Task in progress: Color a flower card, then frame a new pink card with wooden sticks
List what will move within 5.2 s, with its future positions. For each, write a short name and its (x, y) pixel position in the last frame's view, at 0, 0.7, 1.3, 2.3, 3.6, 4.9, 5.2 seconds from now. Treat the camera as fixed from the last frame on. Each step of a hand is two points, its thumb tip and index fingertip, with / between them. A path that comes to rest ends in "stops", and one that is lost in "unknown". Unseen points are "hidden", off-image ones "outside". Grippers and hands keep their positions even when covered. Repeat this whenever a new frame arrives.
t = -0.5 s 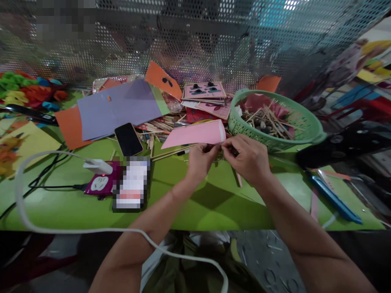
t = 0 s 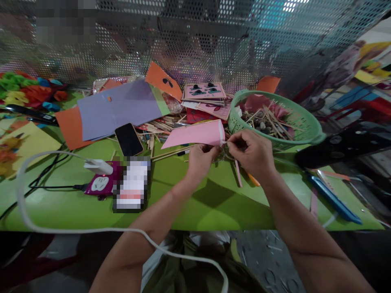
pink card: (196, 134) (197, 135) (212, 140) (214, 152) (210, 178) (203, 208) (201, 205)
white tape backing strip: (221, 135) (226, 133) (233, 133) (238, 138) (238, 136) (317, 182) (273, 190)
left hand: (220, 149)/(219, 151) (218, 154)/(219, 156) (232, 157)/(222, 162) (220, 129)/(215, 131) (213, 147)/(208, 149) (179, 182)/(183, 170) (176, 183)/(180, 179)
right hand: (231, 143)/(230, 147) (236, 132)/(240, 133) (238, 131)/(241, 132) (247, 126)/(250, 129) (268, 119)/(272, 120) (324, 180)/(312, 174) (267, 164)/(260, 163)

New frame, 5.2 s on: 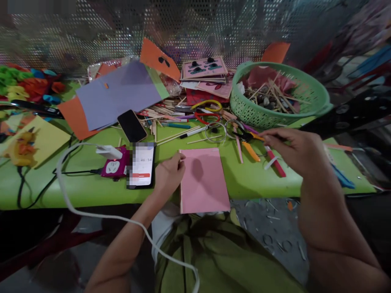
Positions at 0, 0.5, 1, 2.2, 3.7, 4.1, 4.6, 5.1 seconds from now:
short wooden stick: hidden hidden hidden (202, 130) (199, 152) (199, 151) stops
left hand: (179, 164)/(183, 160) (182, 167)/(187, 164) (185, 169)/(189, 165) (186, 170)/(190, 165) (188, 169)/(189, 160) (188, 168)/(188, 154) (188, 167)/(188, 157) (187, 166)/(189, 154)
right hand: (265, 138)/(259, 139) (222, 139)/(214, 136) (209, 136)/(207, 140) (208, 138)/(209, 140) (208, 152)/(207, 156) (208, 150)/(210, 156) (216, 140)/(215, 146) (221, 146)/(217, 150)

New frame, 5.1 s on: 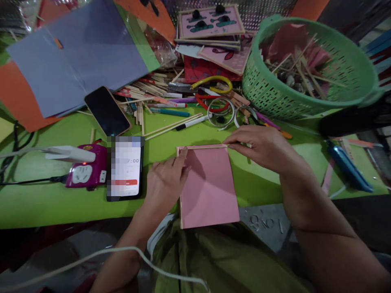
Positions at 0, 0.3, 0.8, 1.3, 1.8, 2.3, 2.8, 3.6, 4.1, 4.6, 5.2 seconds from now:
pink card: (207, 186) (207, 186) (207, 186) (207, 186) (207, 186) (207, 186) (208, 184) (218, 190) (220, 194) (235, 184) (219, 189)
white tape backing strip: (293, 161) (293, 161) (293, 161) (293, 161) (293, 161) (296, 161) (351, 193) hidden hidden hidden hidden
short wooden stick: (203, 146) (203, 146) (203, 146) (203, 146) (203, 146) (203, 146) (208, 146) (199, 155) (198, 157) (199, 149) (187, 159)
red utility knife: (290, 159) (290, 159) (290, 159) (290, 159) (290, 159) (289, 152) (298, 160) stops
left hand: (184, 167)/(186, 150) (184, 167)/(185, 151) (186, 167)/(186, 151) (184, 166)/(186, 150) (185, 165)/(185, 151) (184, 150)/(182, 143) (192, 145)/(191, 142) (192, 157)/(188, 151) (192, 159)/(188, 154) (198, 150)/(196, 147) (195, 154)/(192, 157)
right hand: (230, 143)/(223, 148) (225, 154)/(214, 151) (224, 156)/(214, 154) (221, 157)/(212, 150) (216, 156)/(206, 150) (295, 157)/(281, 153) (333, 184)/(321, 183) (271, 221)/(264, 222) (251, 221)/(242, 214) (270, 207)/(259, 194) (206, 128)/(199, 130)

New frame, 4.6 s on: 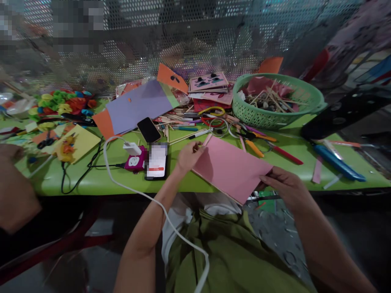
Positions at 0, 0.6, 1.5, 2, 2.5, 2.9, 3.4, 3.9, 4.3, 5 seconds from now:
pink card: (231, 168) (220, 171) (222, 174) (230, 184) (226, 180) (225, 177) (222, 177) (213, 162) stops
short wooden stick: (204, 146) (197, 151) (202, 151) (203, 152) (205, 153) (206, 153) (202, 152) (188, 158) stops
long wooden stick: (186, 137) (186, 137) (186, 137) (186, 137) (186, 137) (186, 137) (186, 135) (192, 129) (209, 140) (210, 142)
left hand: (205, 148)/(203, 148) (202, 150)/(200, 152) (205, 152)/(204, 154) (194, 146)/(202, 142) (210, 155)/(207, 157) (208, 153)/(208, 156) (204, 153)/(203, 154) (193, 148)/(194, 145) (194, 144)/(191, 146) (197, 139)/(194, 146)
right hand: (254, 176)/(252, 176) (208, 133)/(205, 136) (189, 136)/(188, 137) (173, 171)/(171, 175) (178, 148)/(176, 151) (189, 135)/(188, 137) (186, 131)/(184, 130) (201, 128)/(198, 129) (218, 140)/(213, 142) (216, 142)/(211, 145)

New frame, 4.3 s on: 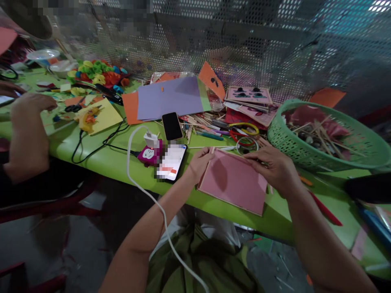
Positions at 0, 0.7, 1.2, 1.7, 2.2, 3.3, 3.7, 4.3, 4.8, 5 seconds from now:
pink card: (234, 181) (233, 184) (230, 175) stops
short wooden stick: (206, 167) (206, 169) (201, 166) (201, 166) (201, 167) (199, 165) (200, 162) (201, 158) stops
long wooden stick: (238, 156) (240, 157) (246, 151) (247, 148) (248, 149) (248, 148) (263, 136) (241, 143) (224, 146) (225, 147)
left hand: (219, 155)/(215, 156) (226, 151)/(217, 157) (219, 146)/(208, 151) (217, 145)/(207, 149) (218, 146)/(207, 149) (214, 145)/(204, 147) (220, 143)/(216, 130) (262, 153)/(262, 156) (250, 143)/(248, 149) (250, 141)/(248, 147)
right hand: (247, 159)/(240, 160) (244, 161)/(236, 162) (280, 146)/(271, 149) (266, 156)/(261, 158) (268, 154)/(264, 159) (273, 151)/(271, 156) (289, 147)/(288, 152) (275, 153)/(272, 156) (301, 146)/(299, 151) (283, 164)/(285, 165)

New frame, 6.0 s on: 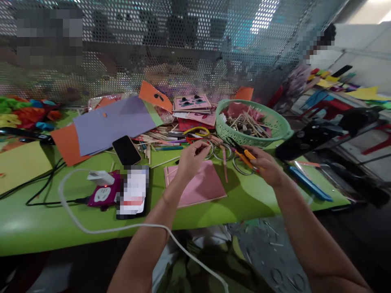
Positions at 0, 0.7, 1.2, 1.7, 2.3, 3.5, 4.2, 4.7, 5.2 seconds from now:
orange-handled cutters: (244, 154) (220, 158) (216, 156) (214, 157) (217, 157) stops
left hand: (209, 148)/(209, 153) (208, 150)/(208, 153) (206, 152)/(206, 156) (204, 154)/(201, 158) (206, 152)/(206, 159) (207, 153)/(209, 159) stops
right hand: (248, 162)/(239, 150) (218, 170)/(208, 150) (217, 169)/(209, 151) (215, 168)/(210, 159) (216, 168)/(212, 156) (217, 168)/(213, 156) (218, 168)/(217, 161) stops

